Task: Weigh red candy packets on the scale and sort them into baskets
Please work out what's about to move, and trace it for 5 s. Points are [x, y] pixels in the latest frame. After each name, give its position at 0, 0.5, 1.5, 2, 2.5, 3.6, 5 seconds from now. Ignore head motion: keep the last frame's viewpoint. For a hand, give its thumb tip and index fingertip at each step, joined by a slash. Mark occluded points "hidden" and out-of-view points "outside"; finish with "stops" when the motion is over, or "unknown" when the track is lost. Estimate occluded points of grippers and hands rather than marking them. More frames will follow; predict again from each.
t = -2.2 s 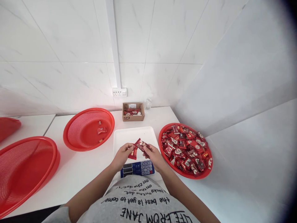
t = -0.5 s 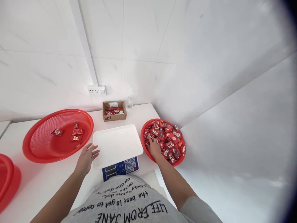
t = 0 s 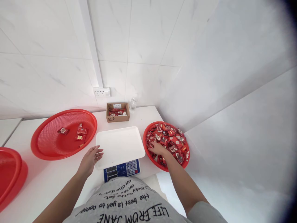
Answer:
red polka-dot candy packet: hidden hidden [115, 136] [115, 138] hidden [111, 149] [111, 147]
dark red candy packet with white logo: hidden hidden [125, 149] [126, 152] [126, 152] [120, 158] [119, 156]
red polka-dot candy packet: hidden hidden [129, 146] [142, 147] [145, 148] hidden [118, 147]
left hand: [98, 147]/[100, 147] [103, 149]/[103, 149] [116, 151]/[115, 141] [116, 148]/[118, 147] [118, 158]/[120, 149] [117, 162]/[123, 158] [116, 162]/[119, 152]
right hand: [150, 149]/[149, 145] [151, 147]/[149, 145] [127, 147]/[126, 141] [142, 146]/[143, 142] [145, 147]/[146, 143] unknown

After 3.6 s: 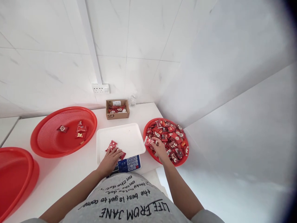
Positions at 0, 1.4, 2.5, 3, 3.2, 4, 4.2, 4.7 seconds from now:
red polka-dot candy packet: [112, 146] [112, 144] hidden [111, 146] [108, 150] [109, 154] stops
red polka-dot candy packet: hidden [119, 144] [124, 141] [113, 146] stops
left hand: [118, 159]/[123, 154] [117, 159]/[120, 149] [121, 142]/[125, 138] [114, 142]/[113, 144] [110, 147]/[110, 147] [111, 150]/[111, 151] stops

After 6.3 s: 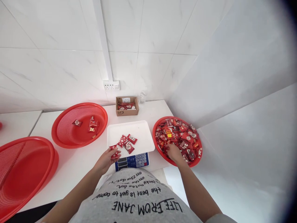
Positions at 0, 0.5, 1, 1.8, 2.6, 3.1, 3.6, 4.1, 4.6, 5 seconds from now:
red plastic basket: [22, 172] [22, 172] [22, 172] [22, 172] [22, 172] [50, 155] [66, 146] [78, 140] stops
red polka-dot candy packet: [114, 152] [118, 153] [118, 154] [121, 152] [122, 146] [122, 143] [122, 143] [109, 141] [91, 139] [82, 144]
dark red candy packet with white logo: [129, 147] [129, 147] [129, 147] [129, 147] [129, 147] [129, 147] [129, 147] [129, 147] [129, 147] [125, 141]
red and gold candy packet: hidden [143, 146] [136, 143] stops
left hand: [118, 148]/[118, 149] [122, 149]/[121, 151] [122, 149]/[121, 152] [127, 154]/[124, 152] [126, 149]/[127, 142] unknown

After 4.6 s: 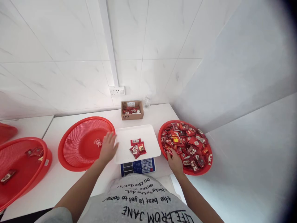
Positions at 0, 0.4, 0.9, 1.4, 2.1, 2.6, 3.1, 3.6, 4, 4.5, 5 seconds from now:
red polka-dot candy packet: [98, 143] [90, 148] stops
dark red candy packet with white logo: [135, 151] [131, 145] [126, 137] [102, 147] stops
red and gold candy packet: [142, 148] [142, 148] [128, 137] [89, 140] stops
red polka-dot candy packet: hidden hidden hidden hidden [137, 141] [136, 141] [128, 144] [128, 145] [128, 145] [126, 144] hidden
red polka-dot candy packet: hidden hidden hidden hidden hidden hidden hidden [152, 145] [138, 149] [136, 151] [134, 152]
left hand: [118, 143]/[117, 135] [143, 156]/[145, 144] [129, 138]/[127, 136] [111, 151]/[108, 147] [134, 155]/[134, 145] [136, 152]/[138, 145] [129, 156]/[129, 149] [130, 157]/[129, 150] [132, 159]/[133, 148] [134, 156]/[137, 149] [130, 157]/[133, 147]
right hand: [168, 152]/[168, 149] [168, 152]/[168, 149] [168, 152]/[168, 149] [168, 152]/[168, 150] [162, 147]/[162, 140] [168, 151]/[170, 146] [176, 154]/[172, 150] [154, 144]/[153, 139] [168, 147]/[165, 143] [174, 155]/[173, 148] [180, 147]/[177, 143]

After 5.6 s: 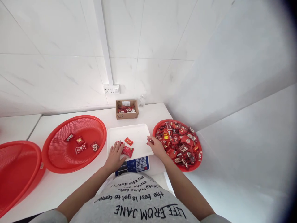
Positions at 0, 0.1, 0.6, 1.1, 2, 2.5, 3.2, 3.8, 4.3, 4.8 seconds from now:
red candy packet with white logo: hidden hidden hidden hidden [152, 143] [137, 143] [137, 142] [135, 144] [132, 146] [132, 146]
left hand: [126, 156]/[125, 144] [128, 154]/[128, 143] [128, 139]/[128, 139] [125, 145]/[125, 139] [120, 154]/[119, 146] [128, 153]/[126, 143] [135, 151]/[137, 142] [131, 149]/[134, 144] [131, 144]/[127, 135] [132, 144]/[127, 135]
right hand: [149, 142]/[146, 137] [158, 144]/[155, 139] [166, 153]/[165, 147] [162, 147]/[160, 146] [154, 142]/[153, 141] [157, 147]/[157, 142] [157, 149]/[156, 145] stops

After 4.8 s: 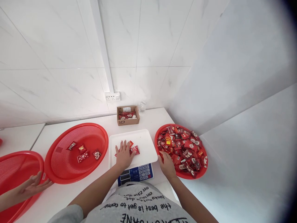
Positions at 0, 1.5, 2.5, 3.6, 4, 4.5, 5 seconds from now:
red plastic basket: [16, 182] [16, 182] [64, 154] [70, 152] stops
red polka-dot candy packet: hidden hidden [121, 154] [121, 154] [119, 150] [115, 146] [112, 141]
red candy packet with white logo: [135, 151] [135, 151] [135, 151] [135, 151] [135, 151] [129, 155] [113, 142]
left hand: [134, 151]/[129, 142] [136, 153]/[132, 144] [93, 156]/[91, 152] [69, 137]/[51, 135] [131, 155]/[127, 144] [134, 158]/[134, 142] [115, 140]/[114, 141]

